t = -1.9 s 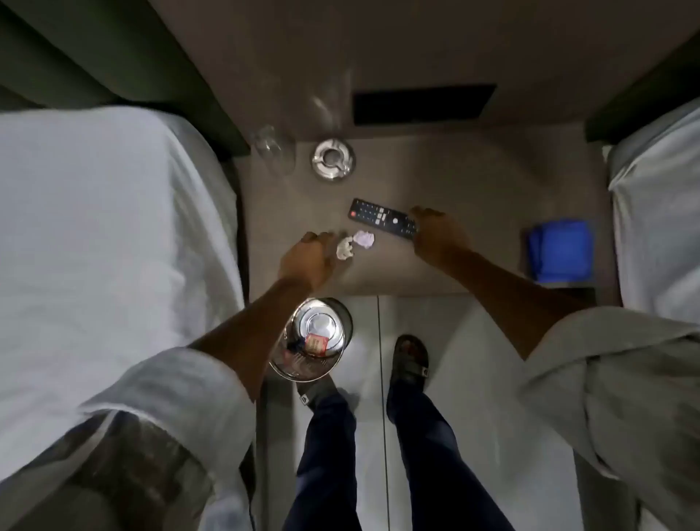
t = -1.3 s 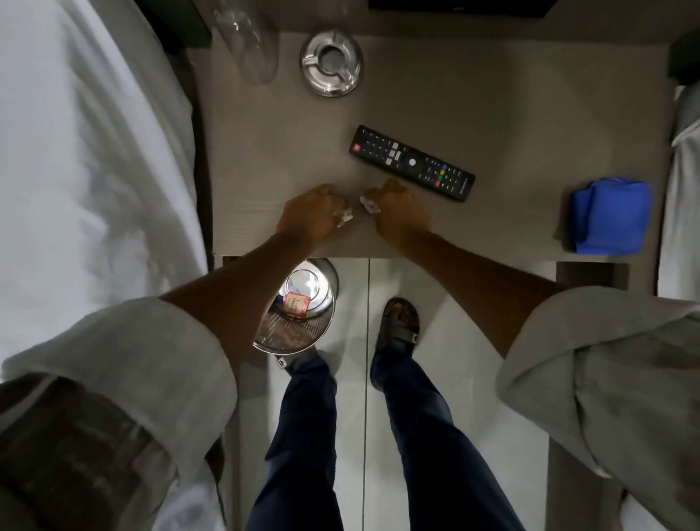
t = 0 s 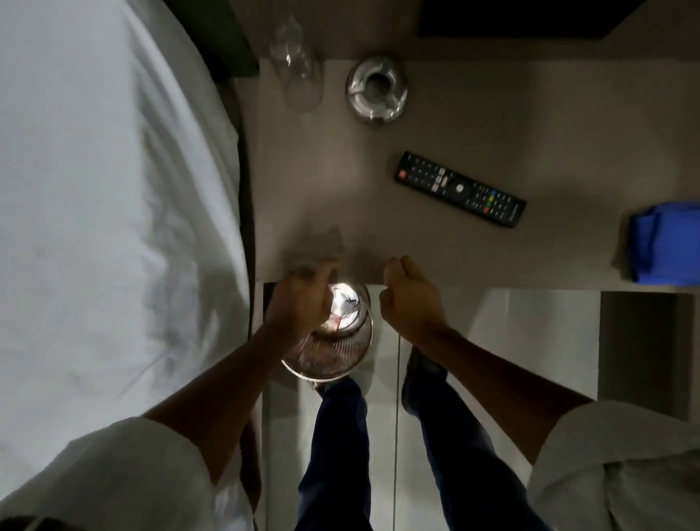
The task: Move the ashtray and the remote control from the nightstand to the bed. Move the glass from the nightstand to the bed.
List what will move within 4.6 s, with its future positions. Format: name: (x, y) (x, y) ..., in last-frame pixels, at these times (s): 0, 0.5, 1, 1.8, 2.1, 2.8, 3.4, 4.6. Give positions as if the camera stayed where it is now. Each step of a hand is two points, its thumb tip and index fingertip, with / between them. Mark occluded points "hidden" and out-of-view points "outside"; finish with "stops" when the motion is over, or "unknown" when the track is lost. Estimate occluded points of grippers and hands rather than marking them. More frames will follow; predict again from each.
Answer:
round steel ashtray: (377, 89) (387, 88) (372, 124) outside outside outside stops
black remote control: (459, 189) (460, 186) (452, 192) outside outside (7, 249) stops
clear drinking glass: (296, 68) (296, 68) (296, 68) (296, 68) (296, 68) (294, 49) (269, 99) (1, 151)
left hand: (324, 292)/(332, 270) (419, 114)/(372, 59) (395, 151)/(352, 91) (0, 277)/outside outside (235, 109)/(207, 87) (263, 130)/(219, 81) outside
right hand: (393, 290)/(389, 276) (459, 222)/(459, 176) (450, 231)/(466, 191) (38, 238)/(46, 191) (19, 291)/(13, 237) (280, 79)/(262, 30) (230, 53)/(239, 34) (67, 137)/(76, 63)

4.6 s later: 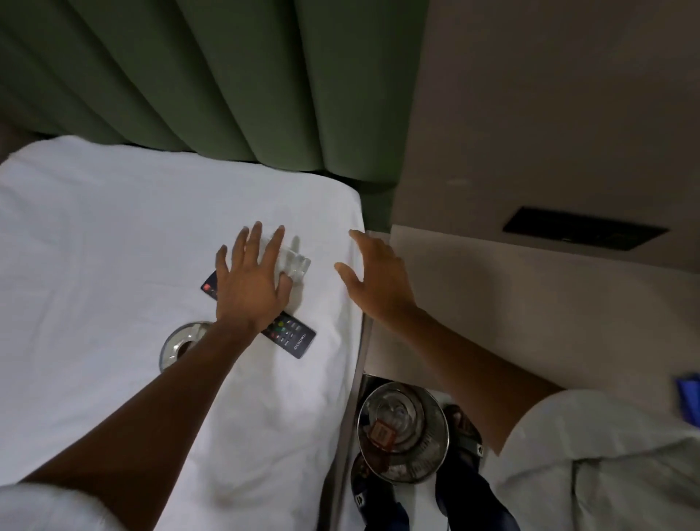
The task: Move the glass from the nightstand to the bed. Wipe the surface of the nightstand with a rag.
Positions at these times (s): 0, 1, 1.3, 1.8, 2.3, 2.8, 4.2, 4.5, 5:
blue rag: (690, 399) outside (632, 378) (652, 319) (646, 287) (609, 393) (528, 264) (472, 340) (447, 251)
left hand: (287, 272)/(278, 231) (550, 365)/(540, 335) (550, 364)/(538, 334) (550, 365)/(538, 334) (548, 364)/(539, 333) (544, 367)/(537, 338) (433, 342)/(425, 313) (431, 339)/(423, 313) (404, 345)/(392, 317)
right hand: (340, 263)/(353, 231) (687, 404)/outside (613, 393)/(625, 367) (634, 329)/(647, 308) (623, 290)/(636, 274) (585, 404)/(603, 381) (508, 270)/(520, 253) (454, 357)/(464, 331) (424, 253)/(435, 235)

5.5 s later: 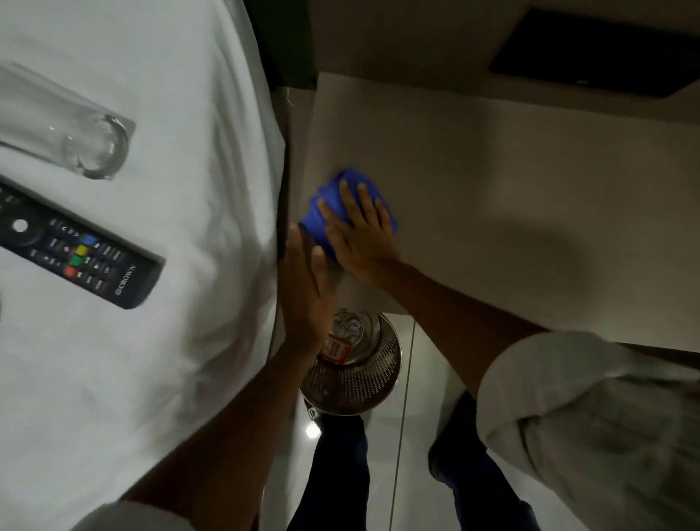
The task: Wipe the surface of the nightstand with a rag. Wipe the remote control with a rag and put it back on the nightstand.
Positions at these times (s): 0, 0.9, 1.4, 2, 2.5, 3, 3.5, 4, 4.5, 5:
black remote control: (49, 239) outside outside (498, 216) (437, 190) (515, 260) (492, 226) (481, 234) (485, 233) (507, 208)
clear drinking glass: (63, 124) (63, 124) (63, 124) (63, 124) (63, 124) (63, 124) (63, 124) (63, 124) (63, 124) (45, 94)
blue rag: (348, 211) (435, 293) (445, 229) (470, 167) (531, 311) (526, 164) (569, 282) (564, 276) (564, 274) (483, 255)
left hand: (315, 248)/(306, 225) (100, 220)/(16, 245) (99, 265)/(97, 253) (454, 215)/(480, 226) (436, 190)/(444, 210) (475, 246)/(485, 253) (500, 255)/(482, 238) (479, 266)/(448, 243) (482, 247)/(429, 227) (42, 17)/outside
right hand: (331, 229)/(323, 201) (432, 300)/(435, 252) (449, 235)/(442, 198) (469, 232)/(469, 145) (559, 325)/(529, 279) (535, 200)/(529, 141) (576, 281)/(573, 268) (572, 278)/(566, 261) (567, 275)/(577, 252) (480, 238)/(551, 204)

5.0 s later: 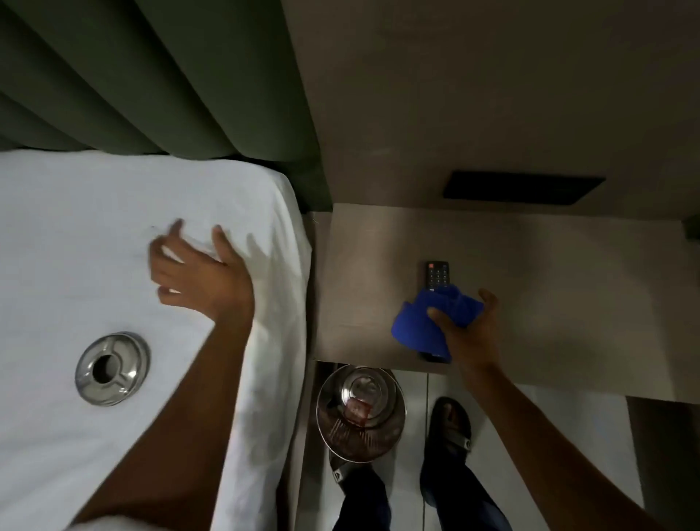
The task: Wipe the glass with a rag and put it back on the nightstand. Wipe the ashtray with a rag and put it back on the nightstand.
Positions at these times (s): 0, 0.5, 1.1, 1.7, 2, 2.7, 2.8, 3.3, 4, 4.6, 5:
round steel ashtray: (112, 368) (112, 368) (112, 368) (112, 368) (112, 368) (112, 368) (112, 368) (112, 368) (112, 368) (178, 353) (247, 342)
clear drinking glass: (188, 243) (240, 252) (374, 313) (395, 290) (401, 286) (375, 249) (370, 238) (359, 209) (365, 211) stops
blue rag: (435, 321) (387, 302) (399, 295) (443, 315) (439, 276) (475, 285) (472, 285) (471, 288) (407, 292) (306, 345) (303, 322)
left hand: (213, 228)/(174, 224) (264, 247)/(231, 245) (394, 314)/(388, 309) (420, 294)/(396, 280) (420, 283)/(426, 288) (388, 226)/(391, 237) (393, 230)/(386, 237) (373, 220)/(355, 194) (229, 295)/(208, 276) (160, 347)/(153, 349) (280, 344)/(300, 329)
right hand: (429, 311)/(476, 287) (378, 304)/(401, 287) (418, 318)/(401, 287) (452, 311)/(446, 289) (454, 300)/(435, 277) (485, 300)/(476, 276) (485, 301)/(472, 275) (484, 304)/(472, 278) (423, 285)/(420, 264) (309, 335)/(309, 318) (284, 354)/(277, 303)

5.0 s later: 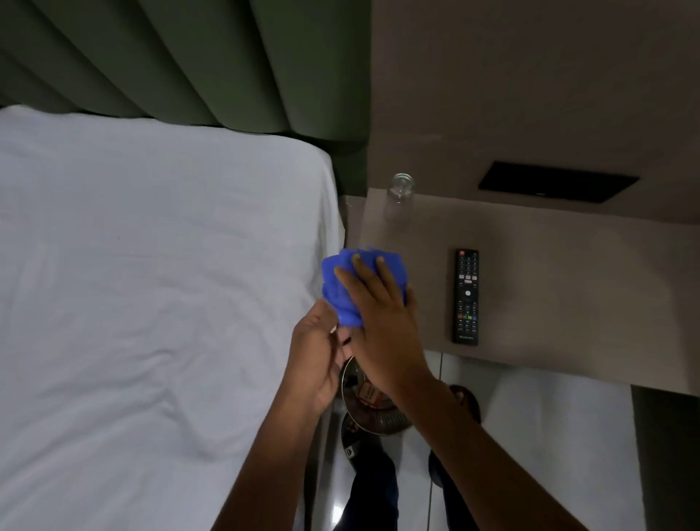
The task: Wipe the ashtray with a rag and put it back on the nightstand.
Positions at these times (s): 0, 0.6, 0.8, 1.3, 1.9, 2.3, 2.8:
round steel ashtray: (294, 308) (414, 294) (426, 253) (448, 228) (442, 217) stops
blue rag: (363, 285) (458, 271) (451, 279) (524, 280) (572, 312) (664, 345) (682, 356)
left hand: (336, 306)/(355, 293) (405, 280)/(408, 260) (413, 273)/(412, 247) (441, 225)/(443, 228) (438, 227)/(431, 227) (644, 350)/(624, 333) (663, 387)/(651, 357)
right hand: (346, 312)/(338, 267) (436, 305)/(434, 256) (441, 317)/(428, 272) (521, 297)/(518, 269) (583, 301)/(597, 299) (692, 341)/(686, 331) outside

